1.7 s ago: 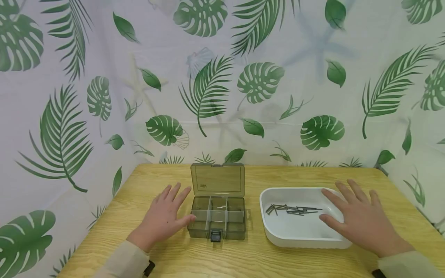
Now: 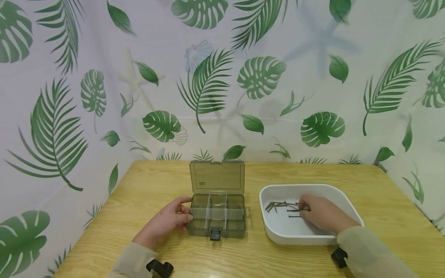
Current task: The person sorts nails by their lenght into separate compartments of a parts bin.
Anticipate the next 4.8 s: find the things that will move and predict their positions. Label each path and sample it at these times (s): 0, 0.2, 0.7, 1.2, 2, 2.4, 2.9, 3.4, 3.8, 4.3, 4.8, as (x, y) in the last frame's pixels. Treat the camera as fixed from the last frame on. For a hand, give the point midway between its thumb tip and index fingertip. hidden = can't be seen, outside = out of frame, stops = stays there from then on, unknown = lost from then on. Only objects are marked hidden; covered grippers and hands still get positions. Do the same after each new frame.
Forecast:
long dark nail: (300, 210) (299, 209) (298, 209) (283, 201) (236, 210) (233, 225) stops
right hand: (300, 206) (300, 207) (304, 204) (290, 197) (250, 205) (250, 207) (262, 203) (284, 199) (298, 202) (302, 205) (306, 209)

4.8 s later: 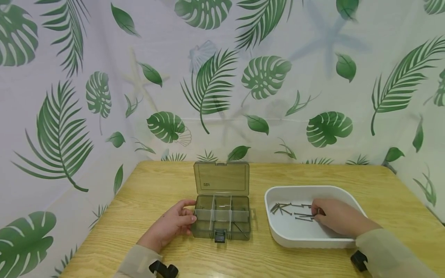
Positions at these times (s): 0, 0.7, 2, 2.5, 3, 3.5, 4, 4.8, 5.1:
long dark nail: (314, 215) (312, 213) (243, 211) (238, 228) stops
right hand: (312, 211) (311, 209) (256, 209) (249, 210) (259, 206) (277, 203) (306, 203) (315, 213) (316, 213)

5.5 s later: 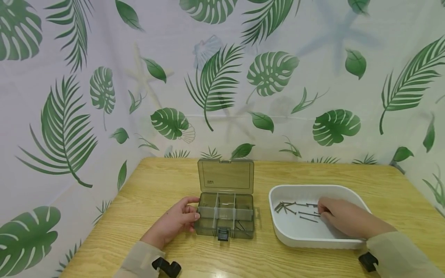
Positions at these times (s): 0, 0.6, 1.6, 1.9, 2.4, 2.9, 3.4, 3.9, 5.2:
long dark nail: (321, 214) (306, 209) (258, 212) (246, 212) (240, 225) (240, 225) (240, 225) (240, 225) hidden
right hand: (318, 208) (302, 203) (261, 204) (250, 205) (246, 206) (255, 205) (273, 202) (298, 205) (309, 213)

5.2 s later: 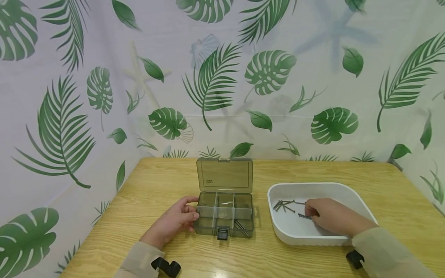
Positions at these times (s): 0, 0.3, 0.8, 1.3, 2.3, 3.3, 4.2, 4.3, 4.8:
medium dark nail: (305, 215) (306, 215) (306, 214) (284, 201) (247, 199) (243, 211) stops
right hand: (308, 211) (309, 212) (308, 209) (283, 196) (249, 192) (270, 192) (303, 208) stops

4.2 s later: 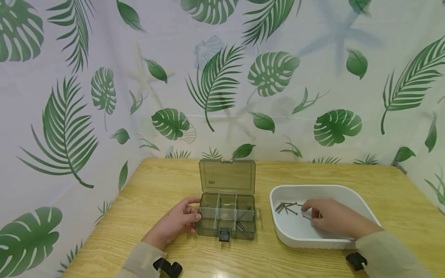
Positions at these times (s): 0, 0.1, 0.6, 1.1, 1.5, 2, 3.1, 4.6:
medium dark nail: (308, 218) (308, 218) (309, 221) (310, 218) (306, 212) (286, 204) (250, 200) hidden
right hand: (306, 211) (306, 211) (307, 212) (308, 212) (304, 207) (287, 200) (252, 192) (299, 198)

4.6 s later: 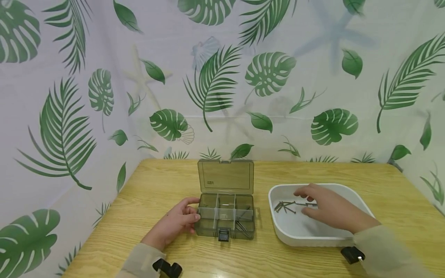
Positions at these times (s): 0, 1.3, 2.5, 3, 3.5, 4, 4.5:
medium dark nail: hidden (319, 216) (306, 210) (287, 204) (262, 199) (248, 196) (244, 213)
right hand: (297, 197) (316, 210) (303, 205) (286, 198) (264, 193) (249, 191) (250, 191)

